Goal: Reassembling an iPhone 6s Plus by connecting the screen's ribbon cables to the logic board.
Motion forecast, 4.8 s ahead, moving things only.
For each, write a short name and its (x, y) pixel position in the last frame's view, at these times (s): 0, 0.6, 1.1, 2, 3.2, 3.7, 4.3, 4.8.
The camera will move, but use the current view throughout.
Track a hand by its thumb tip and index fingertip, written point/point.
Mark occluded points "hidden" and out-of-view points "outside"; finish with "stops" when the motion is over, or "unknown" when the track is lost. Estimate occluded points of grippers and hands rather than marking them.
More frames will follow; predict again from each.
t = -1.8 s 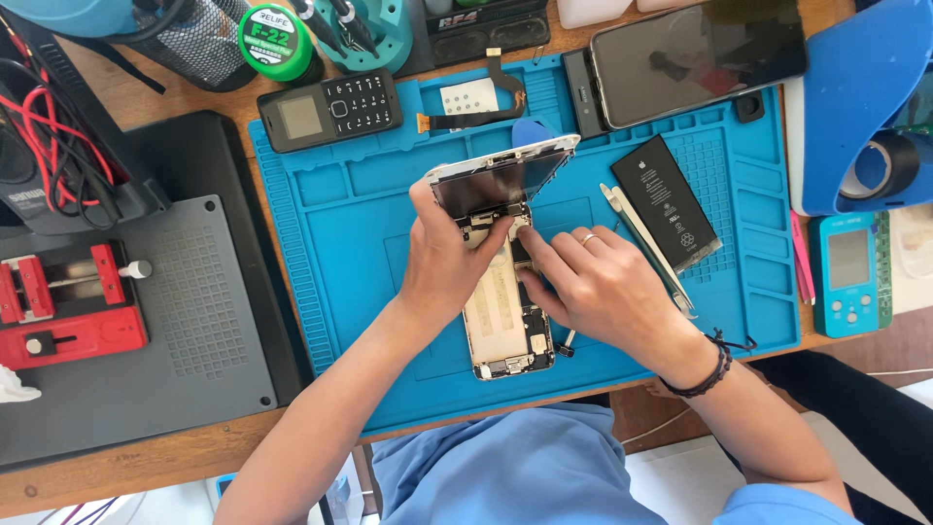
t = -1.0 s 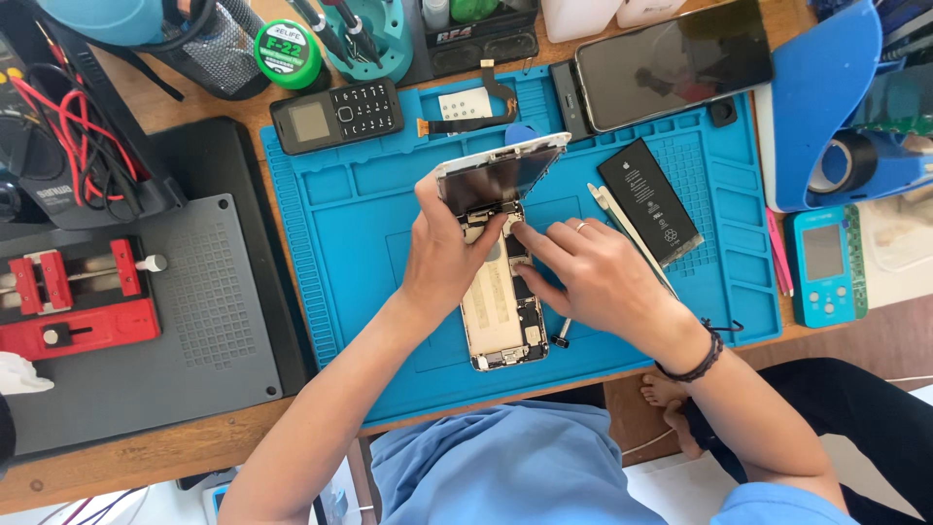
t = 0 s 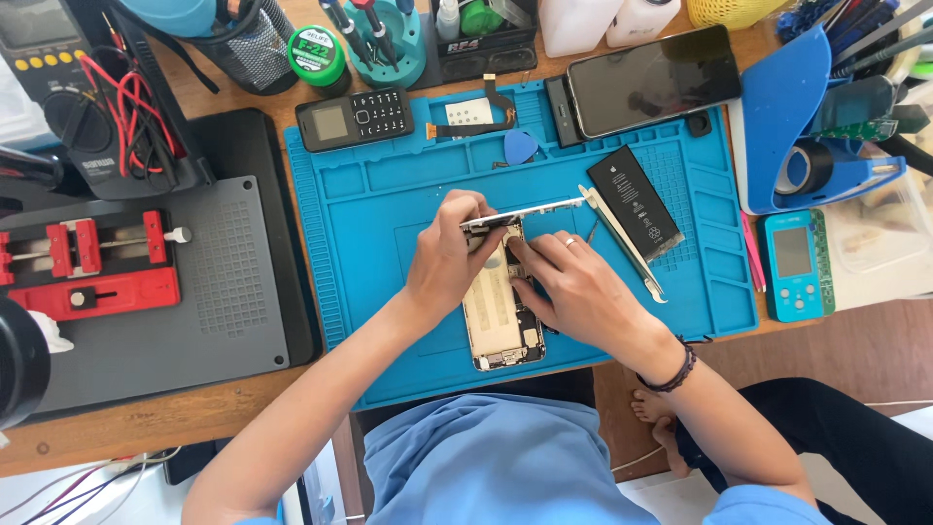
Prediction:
white iPhone screen assembly: (520, 214) (511, 213) (513, 224) (521, 289) (523, 288) (538, 288) (484, 285) (396, 320)
opened iPhone body with logic board: (500, 299) (500, 298) (497, 303) (478, 325) (487, 329) (501, 338) (488, 310) (477, 288)
left hand: (502, 226)/(476, 218) (504, 226)/(468, 222) (504, 228)/(474, 228) (494, 243)/(487, 239) (492, 232)/(489, 237) (485, 230)/(532, 203) (465, 295)/(446, 233) (457, 324)/(421, 264)
right hand: (514, 277)/(512, 247) (512, 271)/(512, 241) (510, 276)/(511, 243) (581, 287)/(549, 268) (466, 313)/(510, 250) (460, 326)/(478, 275) (481, 305)/(489, 276) (505, 315)/(443, 272)

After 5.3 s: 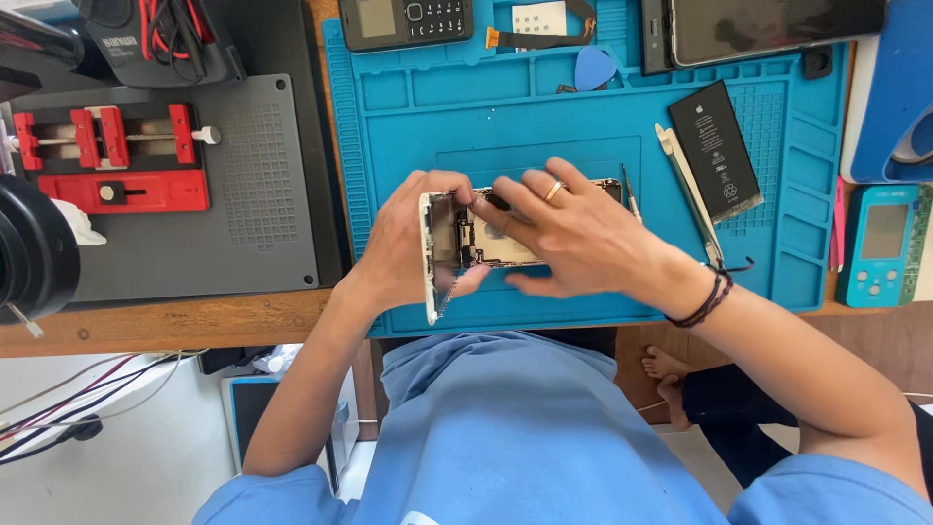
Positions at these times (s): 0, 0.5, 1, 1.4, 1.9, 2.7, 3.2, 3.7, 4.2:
white iPhone screen assembly: (439, 254) (431, 258) (451, 270) stops
opened iPhone body with logic board: (510, 238) (526, 227) (542, 211) (540, 214) (538, 216) stops
silver precision screwdriver: (634, 209) (634, 209) (634, 209) (634, 209) (651, 177) (571, 77) (567, 78) (571, 77) (587, 81)
right hand: (509, 276)/(488, 216) (486, 293)/(485, 208) (491, 287)/(490, 214) (674, 246)/(635, 247) (646, 205)/(663, 200) (575, 106)/(624, 87) (574, 104)/(622, 87) (578, 104)/(623, 90) (579, 114)/(631, 87)

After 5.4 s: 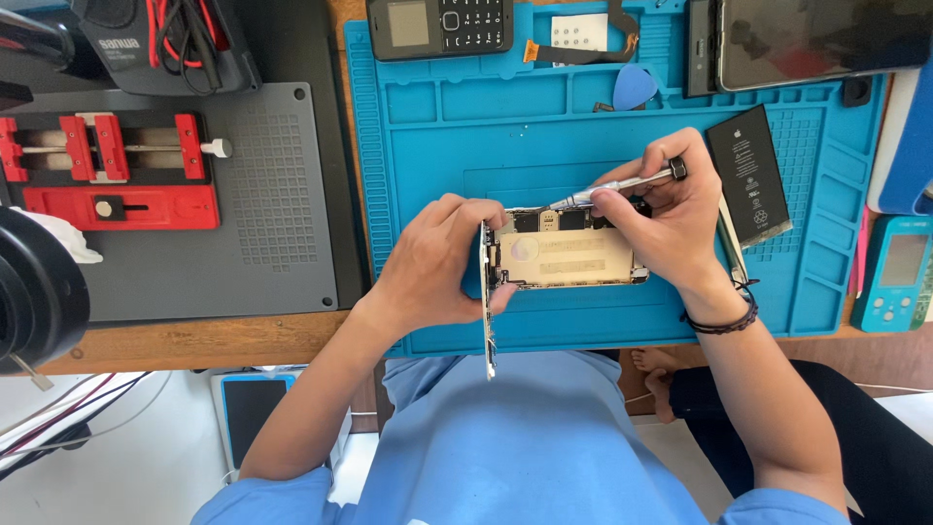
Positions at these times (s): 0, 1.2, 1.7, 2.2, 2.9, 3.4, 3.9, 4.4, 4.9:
silver precision screwdriver: (609, 188) (612, 192) (608, 194) (605, 195) (609, 196) (606, 196) (605, 196) (610, 202) (574, 222)
right hand: (594, 190)/(648, 172) (591, 199)/(652, 183) (590, 199)/(651, 185) (590, 200)/(648, 187) (595, 190)/(647, 182) (596, 189)/(643, 184) (595, 188)/(642, 185) (594, 194)/(648, 196) (560, 217)/(581, 223)

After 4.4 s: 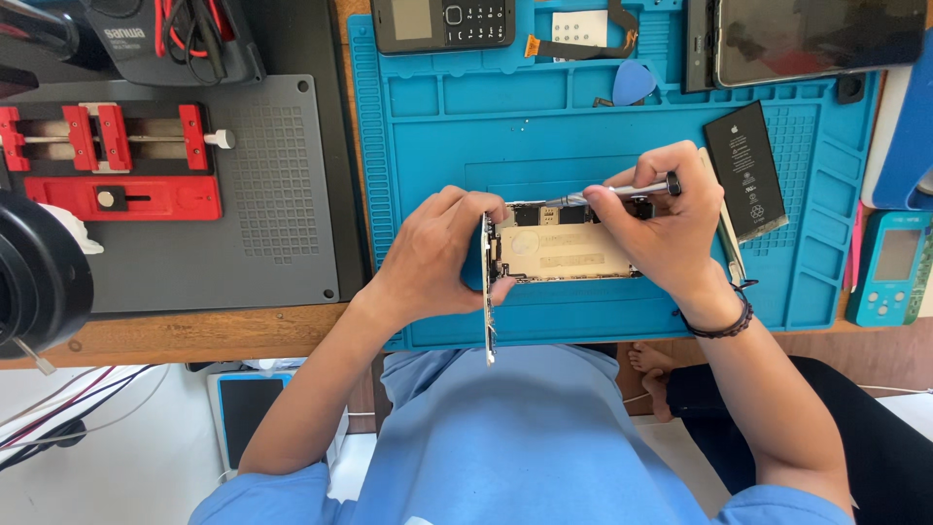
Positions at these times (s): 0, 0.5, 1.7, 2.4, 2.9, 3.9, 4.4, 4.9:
opened iPhone body with logic board: (564, 244) (563, 250) (558, 256) (550, 256) (547, 257) (547, 258) (568, 246) (571, 246)
silver precision screwdriver: (609, 194) (575, 213) (528, 214) (523, 216) hidden hidden (595, 201) (598, 213)
right hand: (594, 185)/(648, 187) (560, 206)/(581, 212) (586, 205)/(582, 212) (591, 214)/(576, 219) (514, 220)/(586, 230) (588, 212)/(563, 225) (576, 214)/(587, 199) (597, 217)/(598, 212)

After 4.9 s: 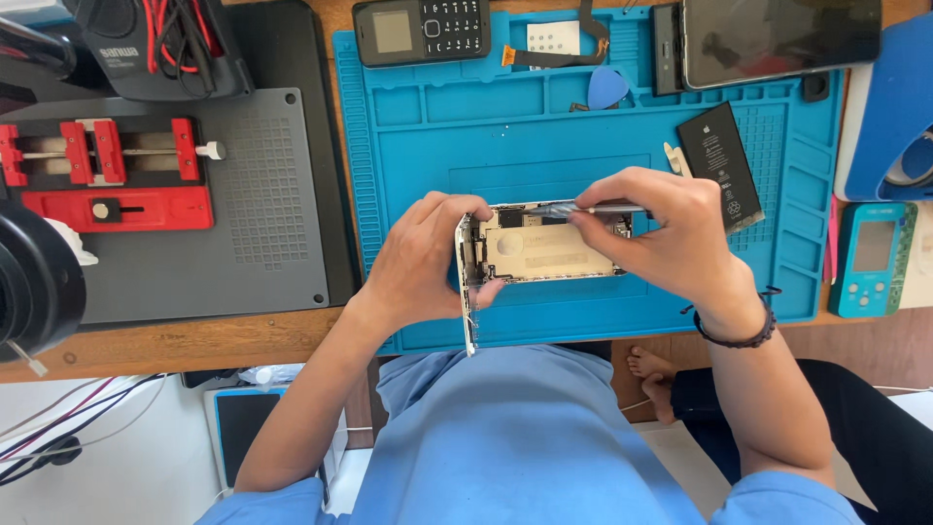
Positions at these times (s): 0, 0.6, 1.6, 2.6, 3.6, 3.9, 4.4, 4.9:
white iPhone screen assembly: (466, 283) (474, 284) (478, 280) (483, 280) (488, 277) (489, 278) (482, 281) (481, 281)
silver precision screwdriver: (577, 210) (569, 210) (561, 210) (503, 220) (501, 212) (518, 207) hidden hidden
left hand: (495, 281)/(488, 218) (494, 280)/(488, 220) (494, 281)/(488, 218) (502, 283)/(484, 221) (504, 288)/(482, 219) (509, 295)/(483, 220) (504, 283)/(482, 215) (502, 283)/(482, 220)
right hand: (577, 213)/(576, 208) (568, 213)/(570, 209) (550, 214)/(556, 214) (529, 214)/(519, 223) (497, 219)/(545, 194) (533, 199)/(526, 218) (529, 221)/(525, 229) (541, 214)/(516, 235)

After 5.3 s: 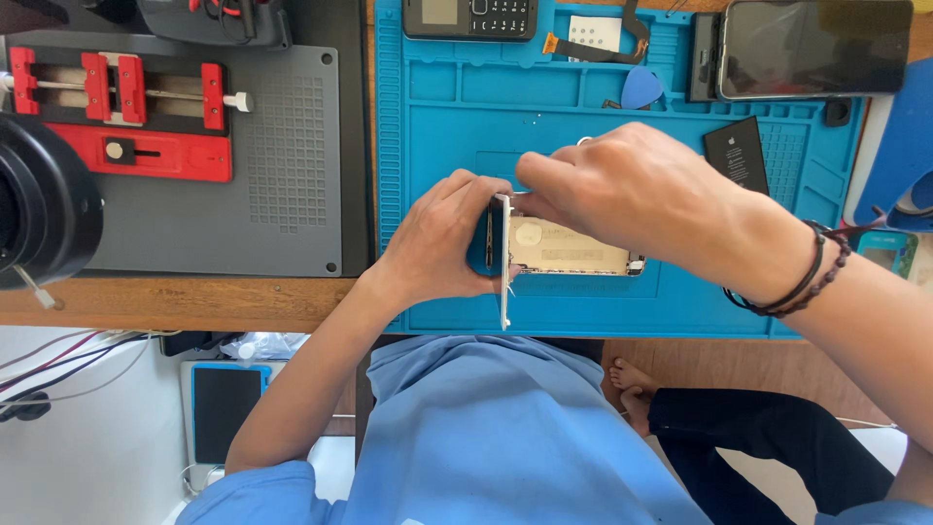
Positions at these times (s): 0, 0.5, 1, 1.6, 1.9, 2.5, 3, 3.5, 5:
silver precision screwdriver: hidden (545, 192) (532, 194) hidden hidden hidden hidden hidden (585, 178)
right hand: (522, 202)/(570, 193) (582, 187)/(579, 190) (537, 196)/(575, 197) (604, 194)/(563, 203) (591, 197)/(576, 201) (550, 204)/(551, 207) (573, 202)/(534, 204) (531, 213)/(539, 198) (566, 197)/(585, 174)

